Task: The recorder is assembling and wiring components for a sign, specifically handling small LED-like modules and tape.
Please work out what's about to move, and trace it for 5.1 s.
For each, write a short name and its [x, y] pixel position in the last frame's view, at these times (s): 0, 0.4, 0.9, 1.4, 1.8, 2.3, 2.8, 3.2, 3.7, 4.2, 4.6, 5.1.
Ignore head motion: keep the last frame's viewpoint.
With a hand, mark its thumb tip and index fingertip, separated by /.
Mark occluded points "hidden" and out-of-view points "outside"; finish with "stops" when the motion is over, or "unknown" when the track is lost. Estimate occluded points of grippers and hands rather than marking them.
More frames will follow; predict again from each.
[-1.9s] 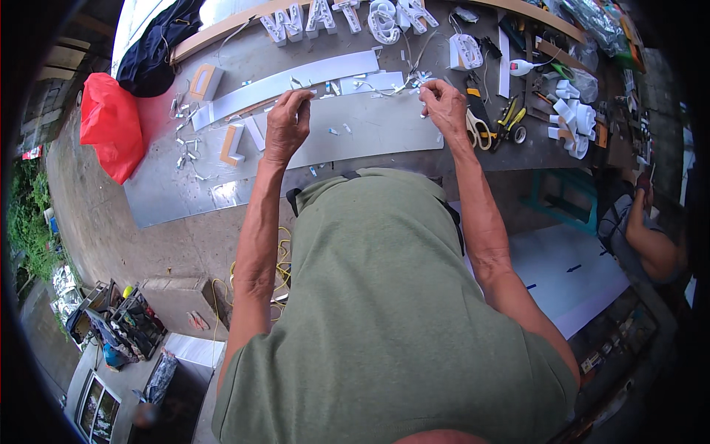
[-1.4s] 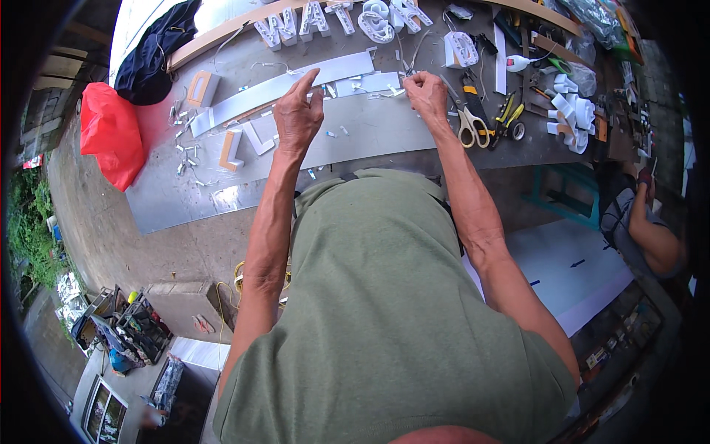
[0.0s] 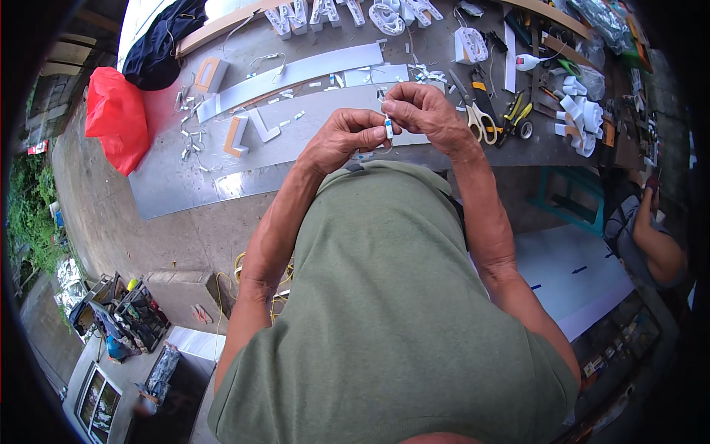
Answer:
short white LED module string: [387, 129] [375, 116] [376, 120] [372, 120] [376, 119] [373, 113] [373, 110] [372, 110] [375, 111] [313, 149] [240, 208] [232, 203]
left hand: [384, 132]/[394, 132] [378, 120]/[379, 123] [379, 123]/[379, 124] [377, 121]/[377, 121] [379, 121]/[380, 121] [376, 117]/[374, 114] [375, 114]/[375, 111] [374, 114]/[374, 111] [373, 114]/[372, 112] [311, 154]/[316, 149] [240, 213]/[242, 202] [227, 210]/[229, 198]
right hand: [387, 104]/[384, 111] [382, 109]/[382, 110] [381, 113]/[378, 112] [379, 115]/[377, 113] [381, 112]/[377, 113] [382, 111]/[377, 107] [382, 108]/[377, 105] [381, 109]/[376, 106] [381, 106]/[382, 107] [423, 100]/[419, 99] [313, 127]/[309, 121] [296, 131]/[295, 128]

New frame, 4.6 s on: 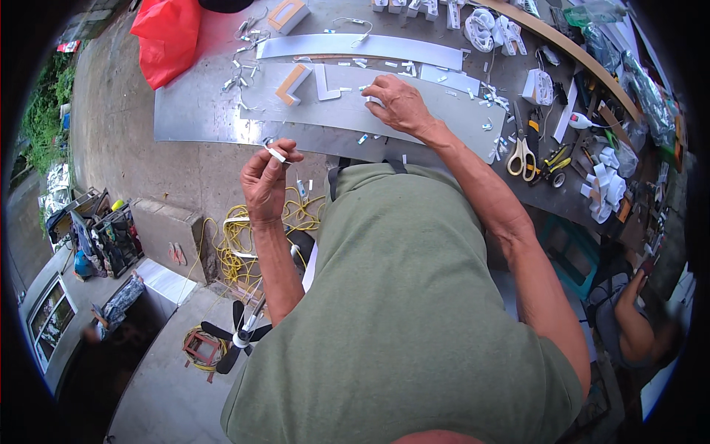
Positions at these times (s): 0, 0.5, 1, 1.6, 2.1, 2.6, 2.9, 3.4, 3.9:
short white LED module string: [277, 157] [270, 149] [392, 113] [419, 103] [430, 111] [438, 110] [450, 96] [437, 100] [422, 99]
flat white L-shaped letter backing: [323, 87] [333, 90] [437, 114] [441, 112] [446, 104] [446, 104] [446, 104] [441, 104] [426, 98]
left hand: [278, 161]/[283, 151] [265, 154]/[270, 143] [399, 104]/[397, 105] [425, 103]/[418, 104] [435, 102]/[428, 107] [441, 108]/[436, 112] [426, 106]/[439, 88] [423, 110]/[432, 95] [415, 97]/[411, 86]
right hand: [372, 103]/[369, 96] [353, 101]/[352, 98] [442, 130]/[446, 122] [436, 121]/[441, 121] [431, 114]/[439, 110] [442, 117]/[447, 115] [454, 118]/[458, 119] [446, 116]/[451, 116] [434, 111]/[437, 109]

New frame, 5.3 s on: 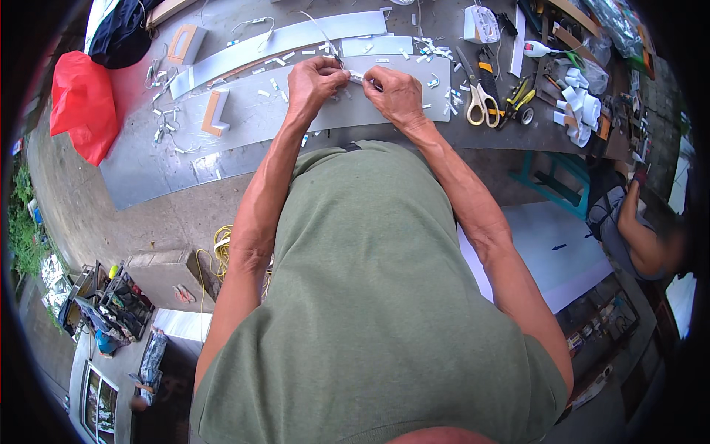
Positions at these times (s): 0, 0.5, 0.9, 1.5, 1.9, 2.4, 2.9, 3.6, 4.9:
flat white L-shaped letter backing: [355, 80] [357, 80] [358, 80] [358, 79] [359, 79] [361, 79] [362, 78] [362, 78] [371, 84]
left hand: [349, 74]/[339, 67] [346, 75]/[337, 63] [350, 74]/[335, 63] [350, 75]/[332, 63] [345, 76]/[336, 64] [346, 78]/[332, 63] [352, 78]/[336, 65] [352, 76]/[336, 64] [367, 95]/[364, 99]

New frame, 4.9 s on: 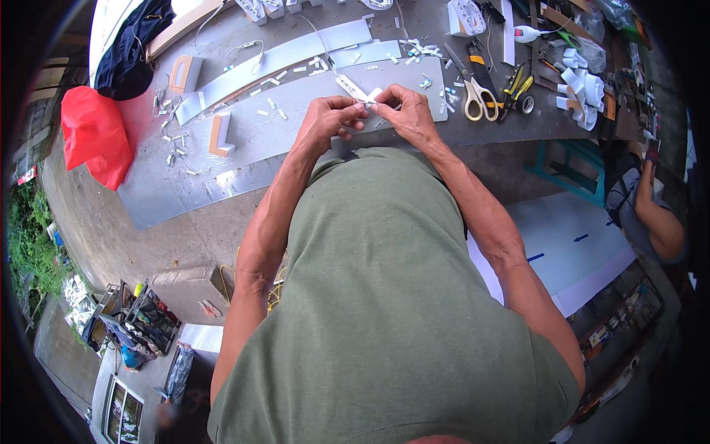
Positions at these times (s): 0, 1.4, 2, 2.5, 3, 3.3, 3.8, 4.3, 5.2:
short white LED module string: [357, 93] [361, 95] [364, 86] [369, 87] [373, 89] [374, 90] [375, 92] stops
flat white L-shaped letter backing: [357, 93] [362, 95] [363, 86] [368, 89] [373, 88] [373, 89] [374, 91] [381, 91] [382, 90]
left hand: [361, 104]/[361, 108] [364, 106]/[365, 110] [371, 97]/[372, 100] [355, 93]/[361, 71] [363, 92]/[367, 80] [369, 96]/[375, 81] [372, 96]/[376, 88] stops
right hand: [375, 107]/[379, 104] [416, 95]/[412, 89] [387, 109]/[389, 100] [395, 100]/[396, 93] [388, 95]/[390, 91] stops

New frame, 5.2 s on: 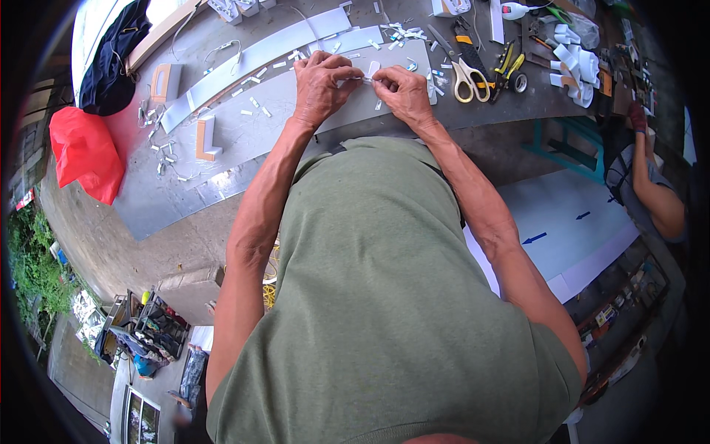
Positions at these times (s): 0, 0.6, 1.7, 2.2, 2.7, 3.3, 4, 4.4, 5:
left hand: [358, 84]/[360, 76] [358, 84]/[360, 74] [358, 84]/[357, 77] [358, 84]/[358, 76] [356, 84]/[357, 77] [352, 77]/[354, 60] [358, 71]/[360, 60] [326, 77]/[319, 71] [350, 65]/[344, 53]

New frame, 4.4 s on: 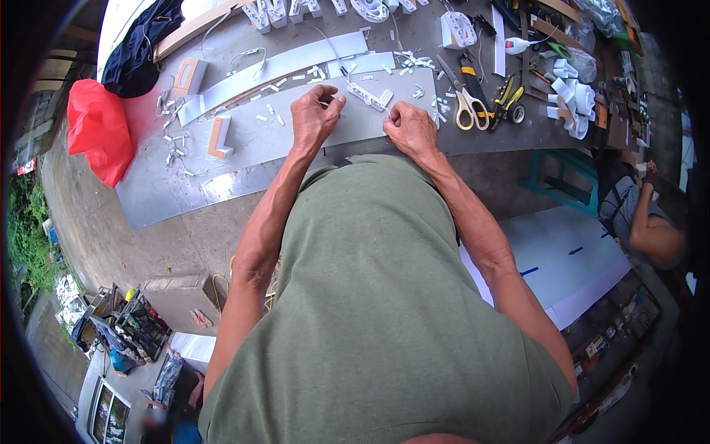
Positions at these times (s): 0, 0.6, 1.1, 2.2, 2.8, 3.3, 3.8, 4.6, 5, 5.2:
short white LED module string: [365, 95] [372, 96] [371, 90] [377, 101] [374, 106] [374, 103] [368, 106] [354, 105] stops
flat white L-shaped letter backing: [368, 99] [374, 98] [371, 90] [360, 92] [364, 101] [366, 105] [351, 92] stops
left hand: [339, 96]/[333, 90] [362, 87]/[357, 75] [388, 119]/[401, 104] [382, 112]/[377, 105] [376, 107]/[373, 107] [377, 109]/[372, 107] [375, 115]/[372, 108] [346, 123]/[352, 100] [351, 113]/[353, 99] [351, 112]/[353, 100]
right hand: [383, 122]/[396, 120] [396, 121]/[390, 107] [398, 116]/[401, 102] [382, 97]/[381, 95] [376, 99]/[375, 100] [380, 98]/[381, 101] [409, 99]/[405, 87] [378, 114]/[379, 109] [372, 110]/[372, 105] [369, 109]/[369, 103]

